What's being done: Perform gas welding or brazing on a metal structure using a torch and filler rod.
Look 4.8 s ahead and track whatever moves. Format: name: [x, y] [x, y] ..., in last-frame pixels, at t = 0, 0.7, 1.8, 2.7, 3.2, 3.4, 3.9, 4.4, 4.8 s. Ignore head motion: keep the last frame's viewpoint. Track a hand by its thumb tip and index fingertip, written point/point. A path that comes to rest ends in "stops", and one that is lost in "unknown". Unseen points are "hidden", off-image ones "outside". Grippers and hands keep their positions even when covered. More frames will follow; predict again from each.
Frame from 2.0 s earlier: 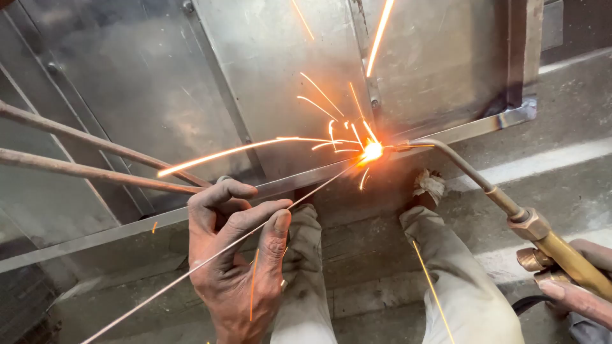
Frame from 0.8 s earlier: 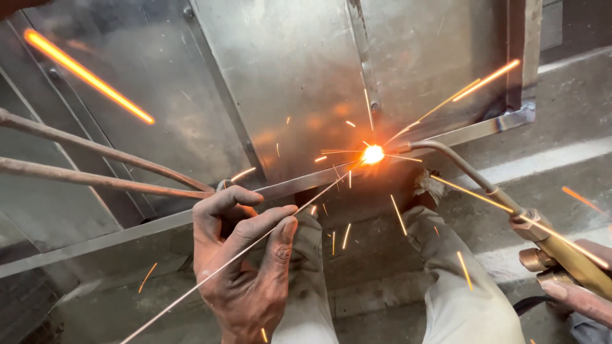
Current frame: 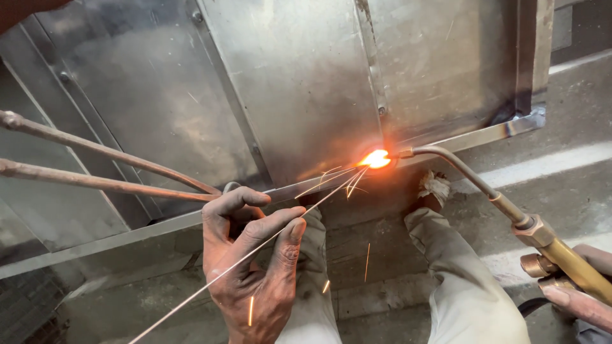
brass gas welding torch: [534, 231] [533, 228] [529, 234] [530, 238] [525, 238] [525, 240] [522, 240] [522, 235] [543, 254]
thin copper-colored filler rod: [249, 255] [247, 256] [250, 255] [255, 256] [249, 260] [246, 261] [247, 263] [257, 262] [212, 273]
left hand: [306, 224]/[296, 208] [308, 221]/[301, 207] [311, 221]/[304, 205] [315, 222]/[304, 205] [314, 223]/[306, 207] [316, 221]/[306, 208] [316, 223]/[304, 208] [322, 220]/[310, 205] [199, 284]/[223, 259]
right hand: [548, 295]/[549, 270] [548, 290]/[545, 265] [543, 296]/[541, 267] [544, 303]/[539, 275] [539, 298]/[533, 272] [537, 299]/[535, 274] [535, 297]/[531, 272] [535, 295]/[533, 268] [539, 294]/[537, 281]

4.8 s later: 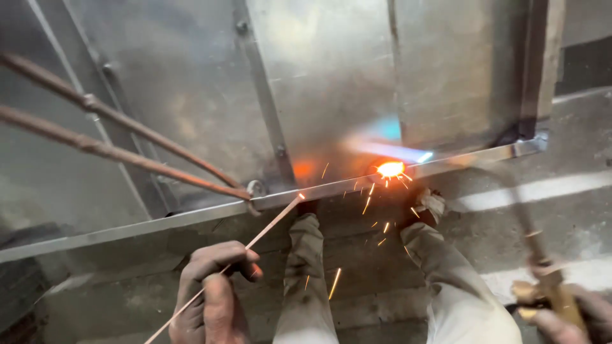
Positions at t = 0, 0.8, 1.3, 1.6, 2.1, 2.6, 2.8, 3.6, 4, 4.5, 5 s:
brass gas welding torch: [545, 270] [527, 276] [572, 277] [605, 269] outside [544, 245] [545, 247] [541, 250] [536, 244] [524, 242] [524, 242]
thin copper-colored filler rod: [226, 269] [269, 287] [245, 285] [274, 286] [248, 291] [204, 307] [198, 308] [186, 309] [173, 313] [147, 321] [153, 321]
left hand: [213, 279]/[236, 256] [282, 276]/[277, 268] [258, 271]/[250, 268] [269, 293]/[259, 284] [253, 287]/[244, 284] [264, 268]/[251, 253] [261, 267]/[249, 253] [259, 265]/[247, 251] [259, 263]/[245, 248] [247, 262]/[235, 250] [249, 265]/[234, 249]
right hand: [539, 310]/[538, 297] [562, 330]/[545, 292] outside/[594, 297] outside outside [550, 313]/[563, 282] [562, 311]/[564, 276] [543, 307]/[549, 279] [542, 286]/[554, 273] [531, 287]/[536, 257] [531, 288]/[536, 255]

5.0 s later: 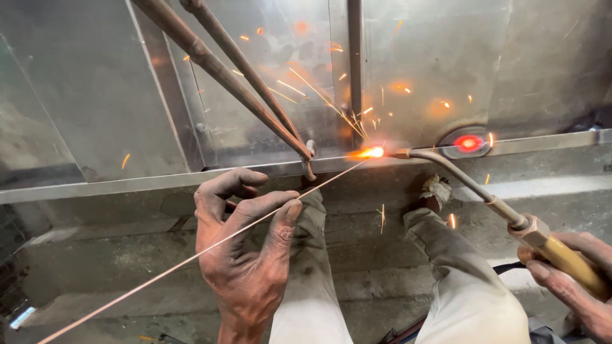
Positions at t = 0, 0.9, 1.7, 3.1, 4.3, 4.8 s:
thin copper-colored filler rod: [206, 250] [216, 245] [228, 249] [255, 246] [223, 251] [221, 248]
left hand: [302, 207]/[289, 190] [302, 203]/[289, 189] [315, 209]/[302, 194] [327, 213]/[314, 194] [318, 210]/[306, 191] [319, 206]/[308, 189]
right hand: [533, 272]/[538, 243] [520, 282]/[537, 260] [522, 282]/[535, 259] [525, 287]/[534, 262] [525, 284]/[536, 258] [531, 282]/[546, 259]

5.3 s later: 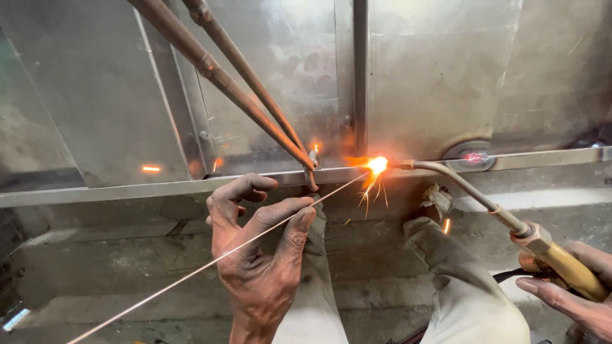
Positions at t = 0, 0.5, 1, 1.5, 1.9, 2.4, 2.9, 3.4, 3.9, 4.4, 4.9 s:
brass gas welding torch: [532, 239] [533, 237] [536, 237] [538, 235] [541, 232] [549, 230] [529, 239] stops
thin copper-colored filler rod: [218, 259] [219, 258] [218, 260] [211, 261] [210, 260] [221, 260] [228, 259] [232, 258] [231, 257] [228, 263] [226, 263]
left hand: [316, 216]/[306, 200] [317, 216]/[306, 199] [318, 215]/[308, 198] [316, 211]/[305, 196] [318, 209]/[306, 194] [325, 209]/[313, 194] [322, 211]/[313, 197] [328, 210]/[318, 195] [334, 210]/[321, 194] stops
right hand: [523, 288]/[539, 265] [527, 285]/[540, 262] [532, 284]/[544, 259] [544, 282]/[546, 258] [542, 278]/[557, 259] [543, 276]/[554, 256] [527, 281]/[542, 262] [540, 283]/[540, 260] [525, 284]/[539, 260] [519, 283]/[538, 265] [524, 284]/[535, 261]

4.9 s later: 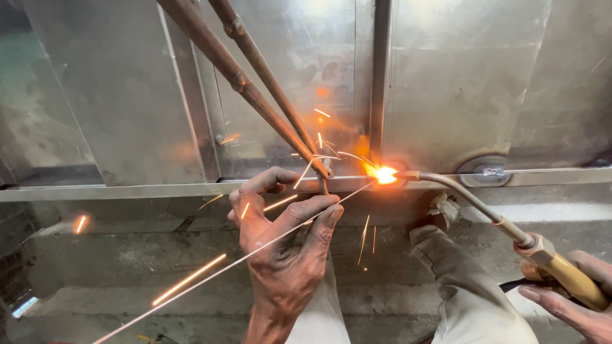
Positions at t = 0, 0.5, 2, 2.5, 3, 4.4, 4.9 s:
brass gas welding torch: [535, 250] [535, 248] [541, 247] [568, 224] outside hidden hidden
thin copper-colored filler rod: [234, 263] [235, 262] [231, 267] [284, 240] [299, 334] [262, 172] [267, 279]
left hand: [344, 213]/[334, 200] [345, 215]/[333, 199] [346, 211]/[332, 197] [307, 220]/[311, 195] [340, 291]/[271, 244] [258, 183]/[264, 167] [322, 190]/[342, 153]
right hand: [529, 295]/[541, 273] [528, 293]/[540, 272] [530, 290]/[537, 263] [557, 260]/[558, 253] [600, 180]/[598, 168] unknown

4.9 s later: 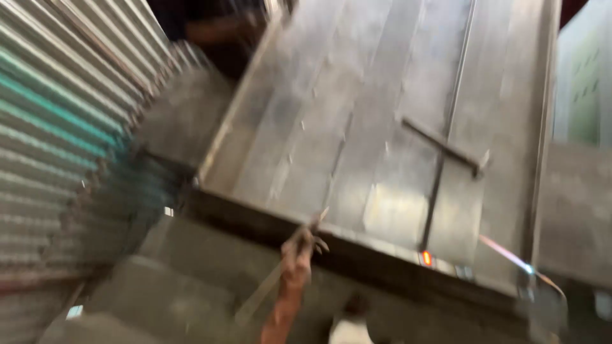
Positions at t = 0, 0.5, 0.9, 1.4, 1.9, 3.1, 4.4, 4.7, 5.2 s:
brass gas welding torch: hidden [496, 343] outside outside outside outside outside outside outside
thin copper-colored filler rod: [281, 268] [294, 276] [317, 268] [325, 244] [324, 248] [318, 248] [318, 251] stops
left hand: [307, 233]/[318, 226] [326, 253]/[333, 253] [343, 254]/[351, 248] [352, 241]/[348, 239] [347, 249]/[346, 246] [349, 251]/[347, 248] [346, 253]/[346, 248] [347, 254]/[346, 249] [348, 257]/[346, 251]

